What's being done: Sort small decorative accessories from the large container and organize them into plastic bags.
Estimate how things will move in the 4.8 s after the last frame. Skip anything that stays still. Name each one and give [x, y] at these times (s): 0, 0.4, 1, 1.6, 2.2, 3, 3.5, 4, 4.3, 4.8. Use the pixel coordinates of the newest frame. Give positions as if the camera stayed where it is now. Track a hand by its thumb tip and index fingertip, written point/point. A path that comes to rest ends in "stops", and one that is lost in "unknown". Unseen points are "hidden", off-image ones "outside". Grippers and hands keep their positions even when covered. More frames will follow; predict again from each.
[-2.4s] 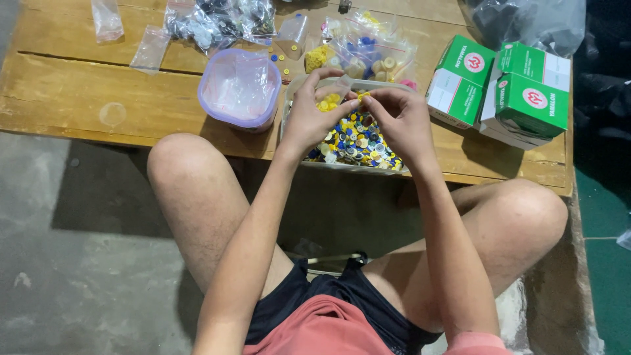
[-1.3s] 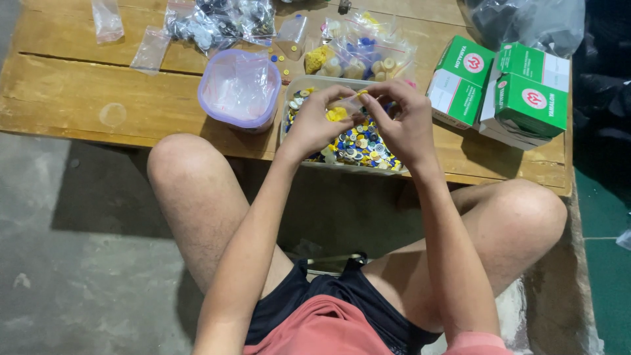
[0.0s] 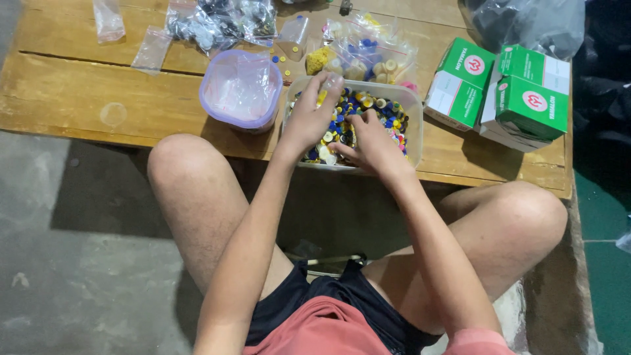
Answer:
small clear plastic bag of yellow buttons: [326, 93] [326, 97] [326, 89] [325, 91] [331, 102] [333, 103] [326, 103] [324, 100] [326, 102] [326, 106]
left hand: [344, 77]/[332, 74] [344, 83]/[335, 78] [332, 73]/[339, 72] [330, 73]/[340, 73] [351, 87]/[341, 83] [355, 107]/[350, 82] [346, 102]/[340, 84] [348, 91]/[338, 83] [348, 92]/[339, 85] [347, 104]/[339, 91]
right hand: [334, 146]/[348, 120] [338, 146]/[338, 132] [327, 156]/[324, 115] [343, 147]/[348, 121] [360, 121]/[351, 117] [358, 111]/[350, 95] [375, 110]/[367, 101] [349, 132]/[347, 121] [369, 121]/[362, 113] [350, 133]/[347, 129]

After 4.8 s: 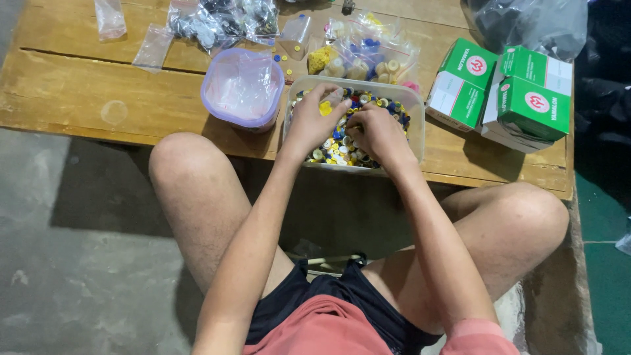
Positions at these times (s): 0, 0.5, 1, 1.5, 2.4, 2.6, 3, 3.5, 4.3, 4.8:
small clear plastic bag of yellow buttons: [328, 105] [333, 110] [334, 111] [340, 116] [343, 118] [344, 119] [344, 117] [345, 119] [330, 108] [315, 95]
small yellow button: hidden hidden hidden [369, 97] [359, 113] [357, 114] [362, 104] [362, 108] hidden hidden
left hand: [349, 103]/[341, 90] [352, 112]/[346, 96] [352, 111]/[346, 95] [359, 126]/[356, 99] [358, 130]/[360, 101] [360, 131]/[362, 100] [360, 127]/[360, 98] [360, 132]/[362, 101] [351, 97]/[353, 95] [331, 79]/[330, 83]
right hand: [352, 133]/[348, 129] [357, 148]/[352, 139] [356, 121]/[354, 119] [371, 100]/[369, 94] [363, 115]/[357, 104] [358, 113]/[357, 103] [363, 106]/[367, 101] [362, 111]/[362, 105] [365, 137]/[370, 118] [361, 137]/[359, 121]

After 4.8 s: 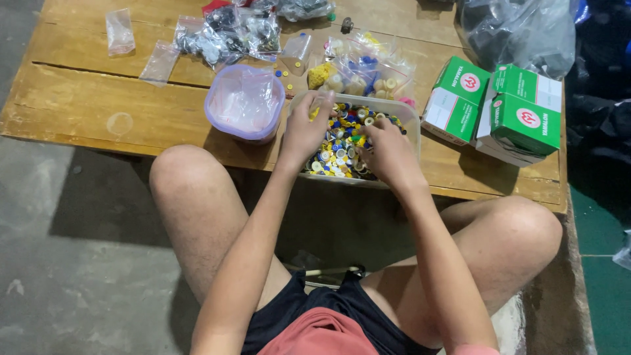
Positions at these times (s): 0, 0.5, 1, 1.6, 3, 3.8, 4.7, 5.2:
small clear plastic bag of yellow buttons: [317, 109] [314, 109] [323, 118] [327, 119] [319, 112] [315, 121] [336, 120] [340, 128]
left hand: [332, 95]/[330, 98] [330, 94]/[327, 96] [344, 122]/[335, 105] [351, 123]/[345, 103] [340, 99]/[337, 99] [333, 115]/[327, 112] [366, 121]/[362, 102] [367, 138]/[364, 120]
right hand: [361, 149]/[359, 135] [351, 136]/[351, 124] [349, 124]/[346, 116] [361, 113]/[358, 104] [385, 134]/[384, 119] [375, 162]/[372, 158] [369, 124]/[367, 114] [375, 121]/[367, 114]

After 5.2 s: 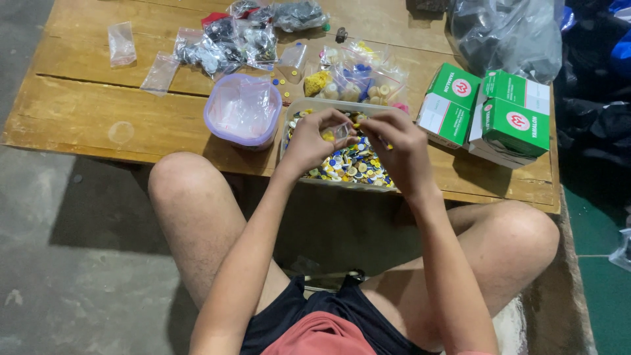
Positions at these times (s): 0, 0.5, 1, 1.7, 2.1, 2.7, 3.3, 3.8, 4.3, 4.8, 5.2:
small clear plastic bag of yellow buttons: [333, 133] [335, 138] [329, 127] [330, 131] [333, 138] [342, 141] [347, 138] [349, 135] [327, 124] [331, 123] [333, 124]
small yellow button: hidden hidden hidden hidden [372, 132] [364, 122] [373, 117] [366, 119] hidden hidden hidden
left hand: [359, 143]/[356, 125] [362, 147]/[360, 129] [352, 123]/[352, 120] [351, 126]/[349, 121] [356, 141]/[352, 128] [362, 146]/[360, 148] [364, 149]/[366, 125] [373, 145]/[370, 115] [323, 94]/[340, 104] [333, 98]/[343, 101] [335, 99]/[346, 107]
right hand: [367, 126]/[358, 119] [352, 135]/[345, 128] [382, 161]/[378, 159] [374, 151]/[370, 145] [374, 136]/[370, 128] [370, 130]/[366, 120] [374, 121]/[372, 111] [369, 122]/[365, 115] [368, 146]/[367, 137] [359, 157]/[352, 145] [346, 160]/[343, 154]

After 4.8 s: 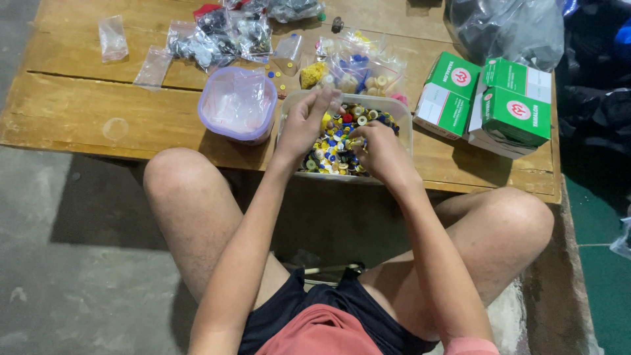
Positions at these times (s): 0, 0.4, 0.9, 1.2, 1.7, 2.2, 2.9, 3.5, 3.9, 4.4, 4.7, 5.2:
small clear plastic bag of yellow buttons: [327, 114] [329, 116] [328, 116] [329, 113] [332, 120] [314, 112] [323, 114] [324, 108] [318, 108] [321, 115] [315, 110] [325, 113]
left hand: [329, 88]/[339, 91] [331, 90]/[342, 98] [329, 90]/[340, 96] [356, 113]/[343, 89] [357, 130]/[349, 95] [294, 79]/[323, 76] [327, 91]/[319, 82] [325, 84]/[335, 69] [314, 81]/[327, 71] [333, 91]/[337, 79] [313, 78]/[329, 76] [332, 95]/[331, 91]
right hand: [357, 149]/[350, 138] [344, 152]/[340, 147] [341, 144]/[344, 140] [358, 112]/[360, 103] [354, 109]/[352, 104] [357, 147]/[367, 141] [317, 158]/[312, 158] [346, 158]/[355, 134] [335, 150]/[338, 128] [339, 145]/[336, 136] [341, 123]/[340, 114] [355, 118]/[346, 111]

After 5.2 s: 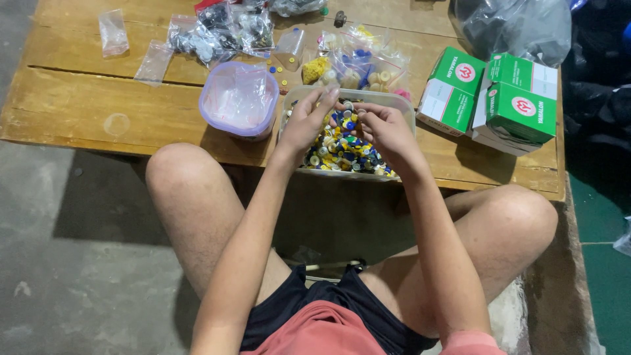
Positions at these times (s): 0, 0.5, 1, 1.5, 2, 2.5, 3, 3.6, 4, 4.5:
small clear plastic bag of yellow buttons: [327, 110] [325, 109] [325, 111] [321, 111] [324, 110] [331, 120] [307, 101] [312, 102] [313, 105] [318, 107]
left hand: [334, 91]/[334, 87] [335, 118]/[334, 80] [342, 116]/[341, 86] [338, 112]/[333, 86] [342, 115]/[335, 87] [350, 131]/[348, 103] [319, 82]/[315, 81] [330, 86]/[322, 83] [333, 89]/[328, 85] [336, 94]/[332, 90]
right hand: [358, 115]/[349, 107] [357, 114]/[350, 106] [351, 112]/[350, 107] [350, 115]/[356, 106] [348, 114]/[348, 110] [350, 113]/[354, 111] [341, 136]/[338, 132] [341, 141]/[340, 136] [336, 145]/[333, 140] [338, 148]/[335, 143]

